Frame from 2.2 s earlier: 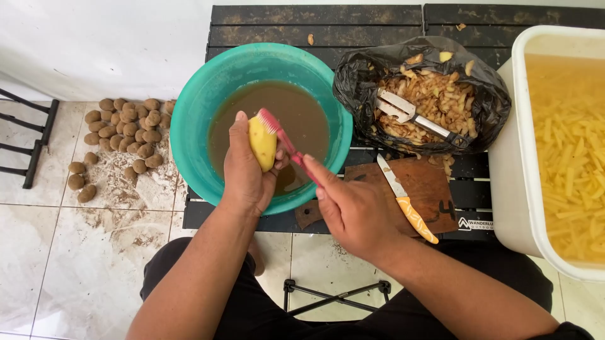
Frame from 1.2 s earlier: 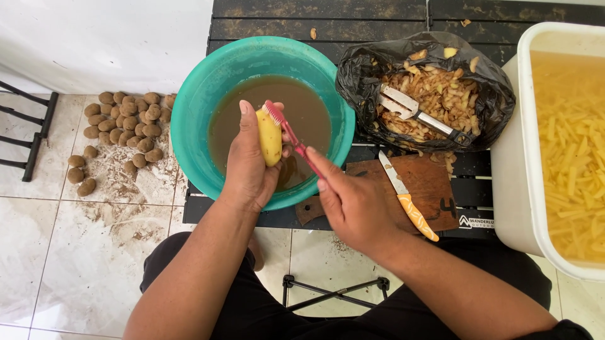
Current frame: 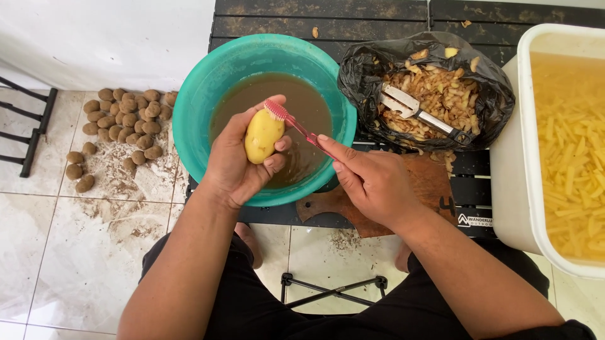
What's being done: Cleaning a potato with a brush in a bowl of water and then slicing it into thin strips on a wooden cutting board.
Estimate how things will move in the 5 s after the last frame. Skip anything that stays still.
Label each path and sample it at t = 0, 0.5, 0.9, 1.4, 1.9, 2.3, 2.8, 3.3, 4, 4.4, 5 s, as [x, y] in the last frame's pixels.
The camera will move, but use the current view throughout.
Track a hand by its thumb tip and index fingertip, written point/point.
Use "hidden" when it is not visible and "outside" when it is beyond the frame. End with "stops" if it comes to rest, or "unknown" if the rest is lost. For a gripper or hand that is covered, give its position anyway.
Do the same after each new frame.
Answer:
peeled yellow potato: [263, 135] [260, 138] [256, 137] [259, 136] [266, 132] [247, 124] [236, 126] [234, 121] [247, 127] [248, 126] [255, 126]
pink toothbrush: [311, 139] [299, 153] [294, 156] [289, 162] [327, 129] [306, 182] [332, 147] [310, 171] [284, 156] [278, 164] [294, 147]
left hand: [251, 108]/[282, 99] [223, 101]/[279, 111] [220, 99]/[275, 112] [224, 97]/[275, 113] [239, 110]/[279, 109] [229, 105]/[249, 103] [208, 104]/[239, 99] [214, 108]/[232, 96] [226, 109]/[252, 106] [228, 108]/[255, 107] [239, 106]/[264, 100]
right hand: [339, 164]/[319, 135] [325, 181]/[304, 150] [318, 182]/[300, 155] [312, 193]/[297, 168] [346, 152]/[331, 130] [322, 190]/[310, 183] [340, 164]/[331, 148] [324, 176]/[312, 167] [311, 185]/[292, 156] [307, 193]/[288, 165] [318, 173]/[299, 144]

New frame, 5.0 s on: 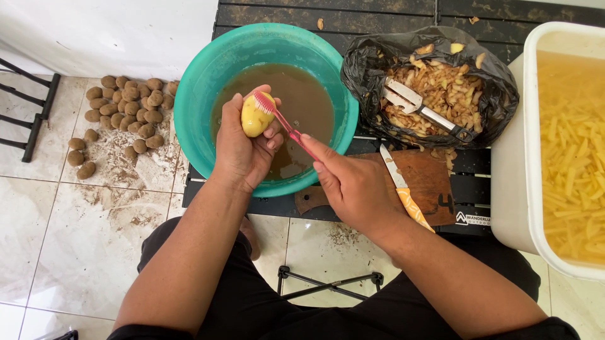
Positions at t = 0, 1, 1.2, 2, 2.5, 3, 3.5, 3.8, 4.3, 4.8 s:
peeled yellow potato: [257, 114] [265, 120] [266, 121] [269, 124] [272, 125] [273, 124] [276, 115] [258, 97] [255, 89] [252, 95]
pink toothbrush: [295, 136] [305, 135] [295, 148] [305, 139] [311, 141] [322, 134] [322, 146] [344, 133] [333, 138] [319, 133]
left hand: [241, 94]/[267, 89] [253, 95]/[283, 83] [254, 96]/[284, 85] [261, 98]/[287, 84] [260, 98]/[287, 86] [263, 99]/[286, 85] [260, 94]/[272, 90] [247, 93]/[241, 80] [250, 88]/[243, 84] [235, 87]/[250, 80]
right hand: [318, 163]/[300, 134] [333, 164]/[313, 137] [322, 178]/[302, 151] [335, 166]/[313, 142] [340, 162]/[317, 140] [349, 157]/[327, 136] [355, 156]/[331, 142] [367, 144]/[350, 133] [346, 153]/[335, 142] [345, 157]/[327, 137]

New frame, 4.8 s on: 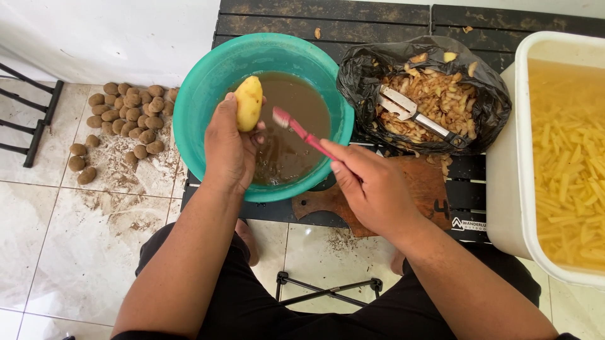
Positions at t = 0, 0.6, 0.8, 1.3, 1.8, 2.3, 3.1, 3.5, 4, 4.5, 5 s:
peeled yellow potato: [248, 104] [268, 121] [266, 117] [266, 118] [271, 122] [273, 112] [275, 116] stops
pink toothbrush: [313, 141] [313, 129] [305, 133] [296, 145] [325, 120] [312, 135] [319, 134] [309, 146] [325, 125] [313, 137] [310, 141]
left hand: [231, 96]/[245, 90] [252, 103]/[280, 110] [249, 101]/[280, 110] [252, 107]/[279, 113] [259, 106]/[280, 100] [296, 130]/[271, 87] [300, 131]/[273, 84] [293, 125]/[268, 82] [299, 129]/[278, 98] stops
right hand: [338, 165]/[320, 145] [341, 158]/[322, 132] [337, 162]/[318, 137] [324, 172]/[303, 150] [352, 145]/[334, 124] [342, 160]/[323, 141] [347, 164]/[328, 141] [337, 167]/[316, 145] [353, 152]/[334, 131] [342, 164]/[322, 139] [339, 173]/[319, 150]

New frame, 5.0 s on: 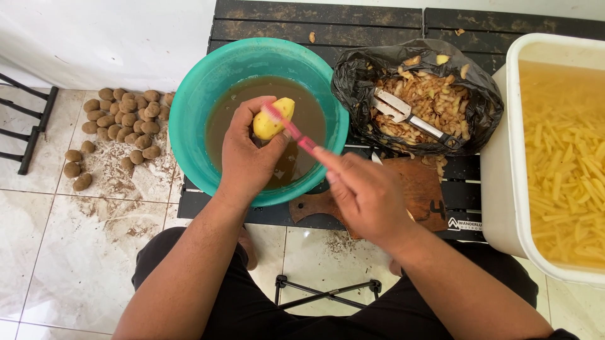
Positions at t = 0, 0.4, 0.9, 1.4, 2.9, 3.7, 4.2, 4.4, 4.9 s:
peeled yellow potato: [273, 118] [274, 117] [274, 119] [273, 116] [257, 105] [276, 114] stops
pink toothbrush: [306, 144] [303, 146] [318, 133] [321, 133] [336, 136] [304, 145] [320, 129] [306, 145] [302, 149]
left hand: [292, 132]/[273, 97] [292, 131]/[274, 98] [291, 133]/[274, 100] [289, 131]/[273, 98] [276, 118]/[246, 77] [297, 130]/[271, 91] stops
right hand: [335, 175]/[315, 152] [333, 176]/[315, 153] [347, 159]/[328, 136] [337, 166]/[321, 146] [352, 144]/[339, 134] [333, 172]/[316, 149] [348, 154]/[333, 130] [331, 173]/[315, 150] [334, 172]/[316, 151]

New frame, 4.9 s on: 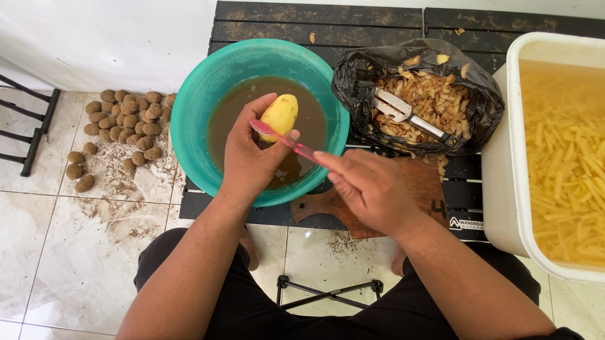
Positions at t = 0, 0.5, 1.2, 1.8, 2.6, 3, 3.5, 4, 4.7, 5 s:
peeled yellow potato: [279, 117] [280, 118] [283, 137] [287, 150] [265, 148] [253, 115] [263, 126] [267, 128] stops
pink toothbrush: [302, 150] [314, 139] [337, 116] [342, 116] [325, 157] [315, 146] [308, 130] [310, 137] [300, 149] [298, 151]
left hand: [300, 135]/[272, 96] [297, 131]/[275, 99] [285, 156]/[287, 121] [277, 156]/[291, 130] [260, 165]/[258, 138] [265, 131]/[252, 89] [275, 137]/[267, 103] [281, 138]/[270, 108] stops
right hand: [334, 172]/[317, 152] [345, 158]/[329, 140] [362, 135]/[351, 120] [371, 134]/[359, 119] [337, 163]/[331, 164] [331, 154]/[320, 152] [330, 150]/[313, 133] [337, 159]/[321, 140] [324, 173]/[309, 153] [327, 171]/[309, 152]

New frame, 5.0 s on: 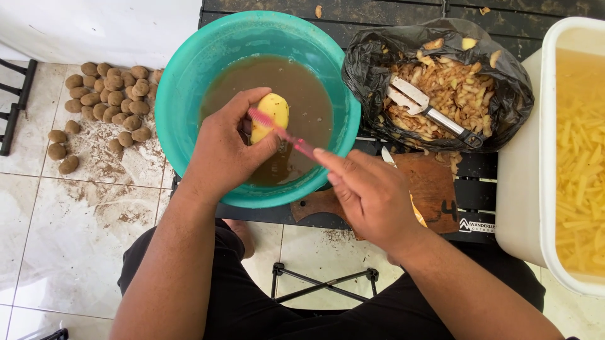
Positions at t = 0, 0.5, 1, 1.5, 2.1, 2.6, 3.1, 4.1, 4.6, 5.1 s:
peeled yellow potato: [270, 117] [248, 100] [254, 106] [255, 108] [252, 107] [335, 149] [379, 204] [380, 205] stops
pink toothbrush: [302, 146] [338, 127] [358, 111] [369, 107] [370, 107] [370, 107] [370, 107] [370, 107] hidden hidden
orange-handled knife: [411, 198] [411, 198] [411, 198] [411, 198] [411, 198] [411, 215] [447, 235] [405, 252] [406, 264] [399, 264]
left hand: [282, 137]/[268, 92] [258, 111]/[238, 73] [263, 117]/[247, 80] [263, 118]/[248, 84] [264, 122]/[250, 79] [344, 166]/[334, 127] [385, 206]/[382, 177] [382, 231]/[376, 185] [376, 228]/[379, 191] [379, 230]/[377, 192]
right hand: [336, 174]/[316, 151] [367, 141]/[349, 125] [385, 129]/[378, 117] [385, 132]/[383, 117] [395, 128]/[397, 113] [402, 222]/[417, 222] [442, 226]/[447, 229] [389, 264]/[402, 229] [386, 266]/[397, 237] [381, 262]/[391, 234]

